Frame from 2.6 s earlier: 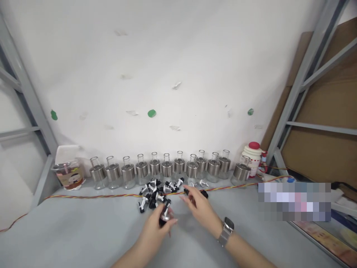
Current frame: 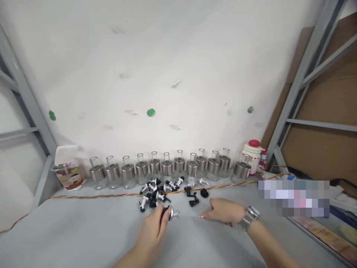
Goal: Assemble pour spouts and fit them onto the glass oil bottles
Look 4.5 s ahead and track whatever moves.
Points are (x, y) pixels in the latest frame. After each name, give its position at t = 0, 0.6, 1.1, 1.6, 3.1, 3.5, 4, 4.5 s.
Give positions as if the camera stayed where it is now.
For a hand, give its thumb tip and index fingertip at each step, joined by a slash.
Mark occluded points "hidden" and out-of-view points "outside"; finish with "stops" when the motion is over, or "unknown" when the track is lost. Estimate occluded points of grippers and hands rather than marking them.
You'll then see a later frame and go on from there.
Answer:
silver pour spout nozzle: (174, 214) (174, 214) (175, 212) (174, 212) (169, 216) (178, 206) (183, 193) hidden
black round spout collar: (167, 213) (167, 213) (166, 212) (170, 212) (164, 217) (153, 212) (141, 207) (129, 202)
left hand: (168, 210)/(166, 220) (169, 211)/(167, 221) (165, 212)/(168, 218) (168, 212)/(171, 215) (163, 205)/(168, 214) (145, 194)/(146, 198) (144, 195)/(140, 194) (154, 199)/(156, 191)
right hand: (200, 212)/(214, 215) (196, 202)/(195, 205) (182, 196)/(181, 214) (176, 202)/(178, 220) (171, 212)/(174, 225) (178, 201)/(184, 216) (188, 196)/(186, 184) (181, 204)/(176, 197)

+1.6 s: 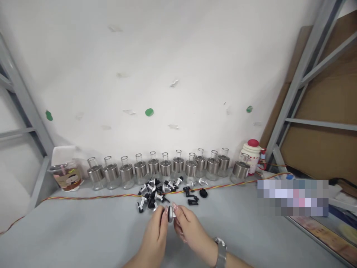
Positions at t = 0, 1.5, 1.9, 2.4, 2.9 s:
silver pour spout nozzle: (172, 214) (168, 218) (177, 208) (182, 193) hidden
black round spout collar: (168, 214) (163, 219) (152, 214) (139, 208) (128, 203)
left hand: (166, 213)/(170, 216) (161, 206)/(167, 216) (144, 195)/(145, 199) (143, 196)/(139, 195) (152, 200)/(155, 192)
right hand: (174, 204)/(177, 221) (170, 213)/(173, 227) (177, 202)/(183, 217) (187, 197)/(185, 185) (180, 206)/(175, 198)

